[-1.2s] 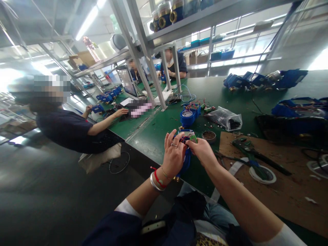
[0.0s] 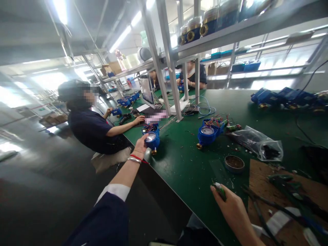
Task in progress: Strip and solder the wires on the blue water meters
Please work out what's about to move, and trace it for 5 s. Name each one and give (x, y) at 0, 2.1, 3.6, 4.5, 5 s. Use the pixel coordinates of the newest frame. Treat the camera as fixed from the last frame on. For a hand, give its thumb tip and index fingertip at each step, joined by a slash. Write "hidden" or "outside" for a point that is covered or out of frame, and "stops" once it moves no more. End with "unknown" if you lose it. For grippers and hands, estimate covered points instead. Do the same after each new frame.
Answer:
blue water meter: (152, 137) (146, 131) stops
blue water meter: (211, 132) hidden (200, 178) (200, 166) (201, 170)
green lighter: (220, 191) (221, 190) (225, 202) (225, 179) (205, 197)
right hand: (212, 188)/(214, 192) (215, 186)/(216, 194) (210, 201)/(222, 191) (220, 180)/(222, 169) (204, 200)/(200, 199)

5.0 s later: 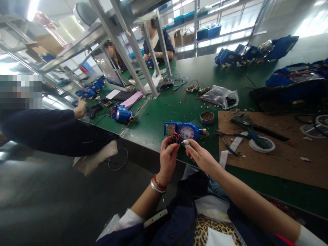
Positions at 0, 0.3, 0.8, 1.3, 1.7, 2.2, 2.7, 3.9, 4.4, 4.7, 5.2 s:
green lighter: (187, 144) (186, 146) (191, 139) (195, 141) (192, 141) stops
left hand: (178, 148)/(179, 147) (177, 148)/(179, 146) (180, 140)/(182, 136) (184, 145)/(188, 143) stops
right hand: (187, 146)/(184, 148) (185, 140)/(187, 155) (189, 131)/(189, 143) (194, 133)/(194, 145) (191, 134)/(192, 146) stops

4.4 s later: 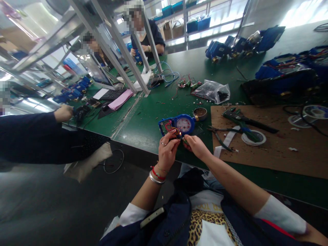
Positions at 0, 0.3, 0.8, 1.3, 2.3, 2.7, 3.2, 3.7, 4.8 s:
green lighter: (184, 140) (185, 140) (185, 139) (193, 135) (187, 130) (191, 130) (188, 130) (193, 131) (197, 142)
left hand: (178, 143)/(180, 141) (178, 144)/(180, 142) (178, 144)/(180, 141) (181, 141)/(180, 141) (179, 141)/(181, 141) (181, 140)/(181, 139) (180, 139)/(182, 138) (181, 140)/(181, 141) (185, 131)/(182, 136)
right hand: (185, 135)/(186, 147) (185, 135)/(185, 146) (185, 134)/(186, 146) (184, 134)/(186, 139) (179, 130)/(183, 138) (182, 129)/(184, 137) (180, 131)/(183, 138) (184, 130)/(186, 138) (190, 141)/(191, 148)

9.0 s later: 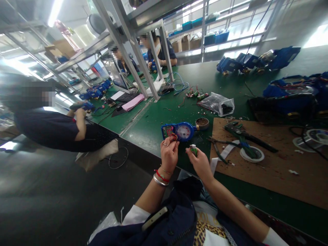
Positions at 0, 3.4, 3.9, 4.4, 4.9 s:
blue water meter: (179, 132) (117, 118) stops
green lighter: (194, 150) (175, 106) stops
right hand: (188, 149)/(189, 155) (182, 157)/(187, 155) (231, 172)/(232, 160) (221, 194)/(214, 185) (203, 189)/(195, 178)

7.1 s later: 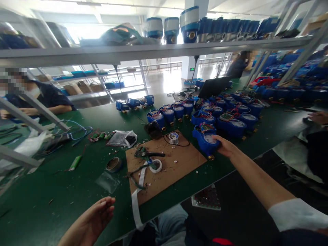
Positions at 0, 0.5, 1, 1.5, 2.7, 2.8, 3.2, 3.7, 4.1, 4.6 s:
blue water meter: (206, 139) (132, 190) (91, 210) (87, 216) (85, 219) (85, 220) (79, 222) (78, 223) (79, 222) (84, 220)
left hand: (108, 205)/(111, 199) (65, 243)/(71, 235) outside/(22, 245) outside/(34, 239) (55, 241)/(59, 239) (56, 239)/(58, 239) (56, 235)/(59, 235) (56, 232)/(60, 230) (53, 233)/(58, 230) (52, 234)/(58, 231)
right hand: (211, 137)/(209, 137) (131, 196)/(127, 190) (81, 210)/(81, 213) (87, 207)/(90, 194) (91, 206)/(96, 190) (90, 210)/(95, 191) (74, 223)/(69, 225) (70, 230)/(66, 232) (68, 223)/(65, 229) (70, 210)/(68, 217)

